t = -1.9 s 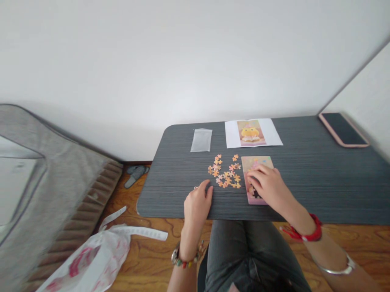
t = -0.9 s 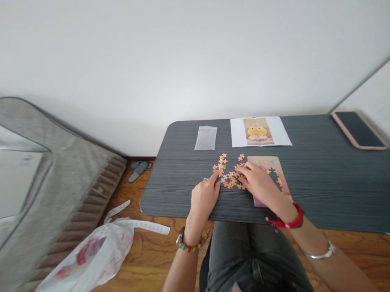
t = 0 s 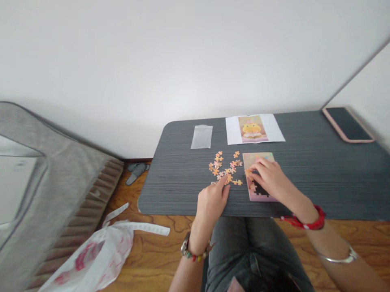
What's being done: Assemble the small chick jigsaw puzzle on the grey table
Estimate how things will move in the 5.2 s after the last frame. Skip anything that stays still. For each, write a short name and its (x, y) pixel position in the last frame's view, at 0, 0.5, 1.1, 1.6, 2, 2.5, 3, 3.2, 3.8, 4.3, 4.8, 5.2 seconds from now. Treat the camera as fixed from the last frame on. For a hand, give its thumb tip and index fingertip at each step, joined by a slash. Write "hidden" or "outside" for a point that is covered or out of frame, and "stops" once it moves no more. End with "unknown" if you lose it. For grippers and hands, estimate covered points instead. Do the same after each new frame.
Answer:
yellow-orange jigsaw piece: (249, 174) (266, 168) (266, 166) (268, 166) (268, 165) (266, 166) stops
left hand: (227, 187)/(227, 178) (257, 180)/(255, 174) (264, 178)/(261, 172) (265, 177)/(263, 169) (265, 176)/(262, 168) (265, 176)/(263, 168) (264, 174)/(263, 169) (265, 175)/(263, 169) (263, 172)/(263, 170) (264, 180)/(264, 172) (260, 184)/(255, 173) (260, 180)/(257, 171)
right hand: (251, 173)/(250, 173) (269, 168)/(268, 169) (268, 166)/(268, 167) (273, 169)/(270, 170) (274, 171)/(269, 171) (275, 172)/(268, 169) (275, 172)/(267, 169) (274, 171)/(266, 169) (276, 172)/(266, 168) (276, 174)/(266, 167) (274, 175)/(266, 172) (272, 172)/(265, 168)

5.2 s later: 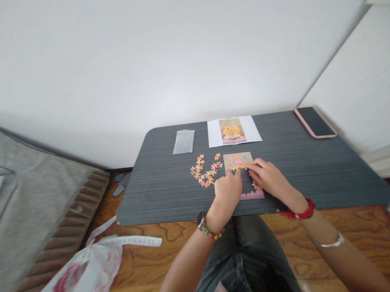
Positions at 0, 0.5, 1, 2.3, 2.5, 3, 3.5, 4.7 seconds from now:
left hand: (240, 180)/(238, 172) (237, 166)/(239, 167) (237, 166)/(238, 166) (245, 166)/(242, 169) (244, 166)/(241, 169) (245, 166)/(242, 164) (245, 173)/(241, 163) (235, 188)/(230, 172)

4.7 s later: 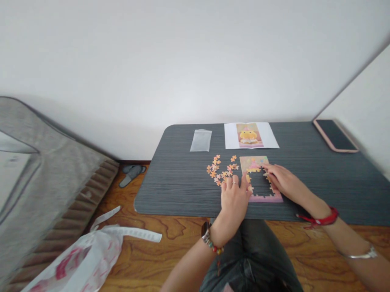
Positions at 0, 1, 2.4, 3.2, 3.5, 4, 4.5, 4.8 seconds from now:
yellow jigsaw piece: hidden hidden hidden (225, 175) (224, 173) (224, 171) (251, 175) (259, 184)
left hand: (249, 190)/(246, 175) (207, 189)/(207, 181) (221, 177)/(221, 169) (216, 182)/(216, 175) (216, 178)/(219, 172) (220, 172)/(222, 174) (244, 179)/(249, 171) (253, 184)/(259, 179)
right hand: (269, 177)/(265, 175) (240, 179)/(238, 182) (235, 178)/(230, 170) (225, 175)/(227, 176) (225, 175)/(226, 175) (226, 173)/(225, 171) (257, 172)/(252, 175) (262, 179)/(258, 183)

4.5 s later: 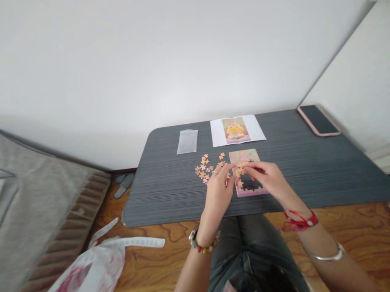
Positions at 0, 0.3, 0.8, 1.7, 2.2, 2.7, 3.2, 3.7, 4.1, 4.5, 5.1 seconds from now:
yellow jigsaw piece: (240, 171) (249, 180) (249, 180) (255, 166) (250, 163) stops
left hand: (233, 177)/(237, 168) (242, 180)/(247, 175) (244, 181)/(249, 178) (250, 168)/(250, 167) (248, 168)/(246, 167) (250, 172)/(248, 167) (246, 171)/(246, 163) (224, 188)/(224, 178) (205, 191)/(204, 182) (207, 193)/(207, 183) (214, 192)/(216, 183)
right hand: (244, 169)/(241, 171) (250, 175)/(247, 179) (251, 172)/(248, 174) (260, 167)/(255, 165) (254, 163)/(251, 164) (256, 166)/(253, 167) (260, 169)/(253, 167) (261, 167)/(254, 163) (261, 173)/(257, 165) (245, 191)/(240, 188) (226, 186)/(227, 187)

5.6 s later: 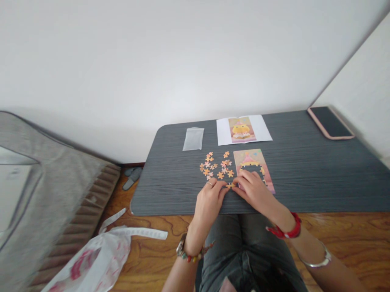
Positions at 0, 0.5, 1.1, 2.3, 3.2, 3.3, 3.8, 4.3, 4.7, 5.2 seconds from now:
yellow jigsaw piece: (230, 186) (253, 174) (255, 167) stops
left hand: (225, 188)/(227, 187) (248, 174)/(248, 176) (251, 166)/(250, 168) (252, 169)/(253, 169) (205, 189)/(208, 184) (204, 188)/(207, 184) (203, 186)/(205, 181) (202, 177)/(204, 174) (209, 160)/(206, 161) (208, 159)/(206, 160)
right hand: (233, 186)/(234, 186) (257, 177)/(257, 175) (259, 167)/(259, 169) (261, 171)/(260, 171) (234, 181)/(232, 179) (233, 179)/(232, 177) (232, 177)/(232, 180) (232, 178)/(233, 180) (234, 181)/(234, 182) (238, 182)/(236, 181)

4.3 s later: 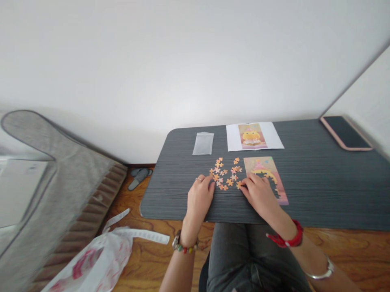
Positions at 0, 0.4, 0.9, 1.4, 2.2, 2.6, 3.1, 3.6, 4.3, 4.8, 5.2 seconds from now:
yellow-orange jigsaw piece: (218, 165) (218, 163) (219, 163) (227, 169) (257, 179) (255, 174) stops
left hand: (212, 182)/(214, 179) (218, 165)/(216, 166) (218, 164)/(216, 165) (224, 169)/(224, 172) (250, 179)/(250, 179) (249, 180)/(249, 178) (250, 182)/(250, 180) (250, 182)/(250, 180) (252, 182)/(252, 180) (248, 181)/(249, 173) (251, 182)/(251, 173)
right hand: (242, 185)/(243, 187) (245, 188)/(244, 189) (249, 189)/(247, 188) (254, 186)/(250, 182) (263, 179)/(261, 181) (260, 175)/(259, 177) (260, 175)/(259, 177) (263, 179)/(257, 179) (262, 179)/(258, 179) (278, 183)/(273, 176) (278, 182)/(272, 175)

